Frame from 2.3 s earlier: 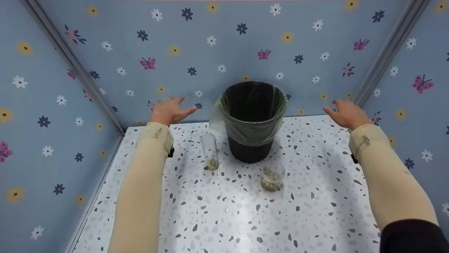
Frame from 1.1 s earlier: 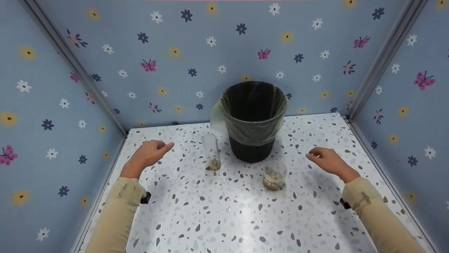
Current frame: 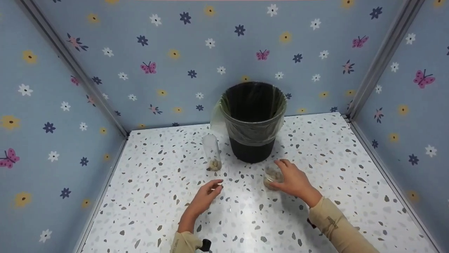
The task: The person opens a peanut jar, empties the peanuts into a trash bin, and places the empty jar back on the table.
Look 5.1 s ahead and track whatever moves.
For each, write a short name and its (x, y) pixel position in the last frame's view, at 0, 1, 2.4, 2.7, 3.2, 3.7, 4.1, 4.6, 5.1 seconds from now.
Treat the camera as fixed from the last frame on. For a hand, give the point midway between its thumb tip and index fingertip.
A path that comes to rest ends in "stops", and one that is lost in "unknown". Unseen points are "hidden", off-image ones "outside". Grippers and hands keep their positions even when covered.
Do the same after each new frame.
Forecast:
short wide clear plastic jar: (273, 178) (263, 177) (249, 180) (249, 181) (251, 182) (252, 183) (251, 184) (249, 183) (248, 184)
wide clear plastic lid: (274, 170) (267, 168) (260, 172) (261, 175) (265, 179) (264, 180) (265, 179) (263, 180) (261, 180)
peanuts in shells: (271, 183) (260, 182) (244, 183) (244, 182) (246, 184) (248, 185) (246, 186) (245, 185) (243, 185)
left hand: (217, 180) (236, 169) (236, 171) (237, 171) (238, 173) (238, 174) (237, 174) (234, 175) (233, 176)
right hand: (266, 168) (259, 165) (252, 161) (251, 166) (252, 173) (253, 166) stops

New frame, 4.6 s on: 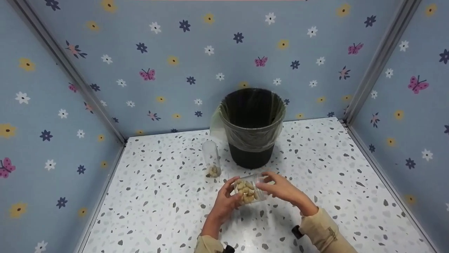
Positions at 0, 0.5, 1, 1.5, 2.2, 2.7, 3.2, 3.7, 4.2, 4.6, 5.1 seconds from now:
short wide clear plastic jar: (250, 190) (248, 190) (247, 190) (241, 191) (239, 192) (238, 193) (241, 196) (241, 197) (246, 202) (246, 204) (242, 193)
wide clear plastic lid: (264, 186) (262, 186) (263, 186) (282, 174) (312, 159) (311, 161) (311, 163) (309, 163) (309, 163) hidden hidden
peanuts in shells: (246, 191) (243, 192) (242, 192) (235, 192) (234, 194) (233, 195) (235, 197) (236, 199) (241, 204) (242, 206) (236, 195)
left hand: (235, 181) (233, 182) (233, 182) (226, 183) (224, 184) (223, 185) (225, 187) (227, 189) (231, 193) (231, 194) (225, 185)
right hand: (252, 176) (252, 173) (251, 182) (273, 171) (303, 153) (304, 157) (303, 160) (299, 141) (284, 121) (273, 120) (271, 121)

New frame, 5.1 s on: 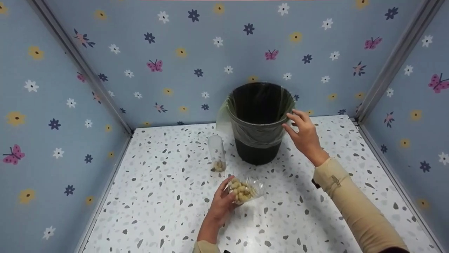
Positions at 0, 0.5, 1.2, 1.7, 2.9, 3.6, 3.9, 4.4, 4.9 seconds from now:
short wide clear plastic jar: (246, 190) (233, 164) (214, 119) (217, 93) (228, 99) (229, 96) (231, 100) (234, 102) (241, 107)
peanuts in shells: (241, 191) (229, 168) (209, 122) (212, 95) (229, 106) (236, 106) hidden hidden hidden
left hand: (230, 180) (216, 157) (196, 110) (202, 81) (216, 86) (219, 85) (221, 87) (223, 89) (226, 97)

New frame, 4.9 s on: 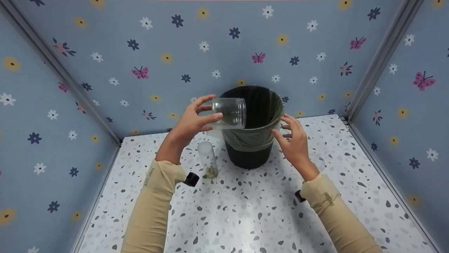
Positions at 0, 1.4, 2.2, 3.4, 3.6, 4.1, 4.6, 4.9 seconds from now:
short wide clear plastic jar: (228, 113) (200, 171) (185, 174) (192, 183) (193, 184) (194, 186) stops
left hand: (212, 103) (196, 172) (183, 172) (189, 182) (190, 182) (187, 182) (174, 163) (190, 152)
right hand: (272, 121) (272, 166) (267, 181) (267, 185) (268, 185) (267, 186) (266, 184) (263, 179)

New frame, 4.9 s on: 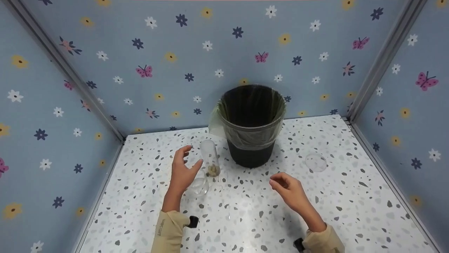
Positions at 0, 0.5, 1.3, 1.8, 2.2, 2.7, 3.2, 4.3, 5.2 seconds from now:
tall narrow clear jar with peanuts: (210, 158) (211, 159) (213, 161) (225, 166) (243, 169) (253, 169) (254, 171) (253, 172) (253, 178)
small clear plastic lid: (208, 145) (207, 146) (210, 147) (219, 151) (230, 157) (236, 161) (237, 165) (236, 164) (228, 168)
left hand: (192, 150) (205, 141) (211, 143) (220, 146) (233, 151) (240, 155) (238, 157) (235, 159) (230, 163)
right hand: (265, 177) (253, 165) (255, 162) (252, 162) (253, 166) (258, 169) (259, 171) (257, 173) unknown

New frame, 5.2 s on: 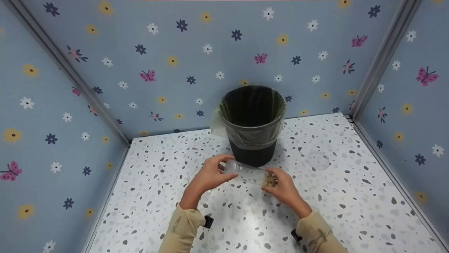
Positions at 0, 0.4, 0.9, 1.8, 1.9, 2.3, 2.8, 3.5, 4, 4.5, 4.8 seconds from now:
tall narrow clear jar with peanuts: (255, 177) (255, 179) (262, 179) (272, 180) (274, 180) (285, 176) (306, 146) (307, 102) (305, 88) (299, 92) (300, 91)
small clear plastic lid: (230, 167) (224, 169) (230, 177) (230, 186) (230, 187) (230, 188) (225, 188) (225, 188) hidden hidden hidden
left hand: (232, 162) (223, 165) (226, 175) (225, 184) (225, 183) (226, 181) (222, 147) (230, 123) (235, 121) stops

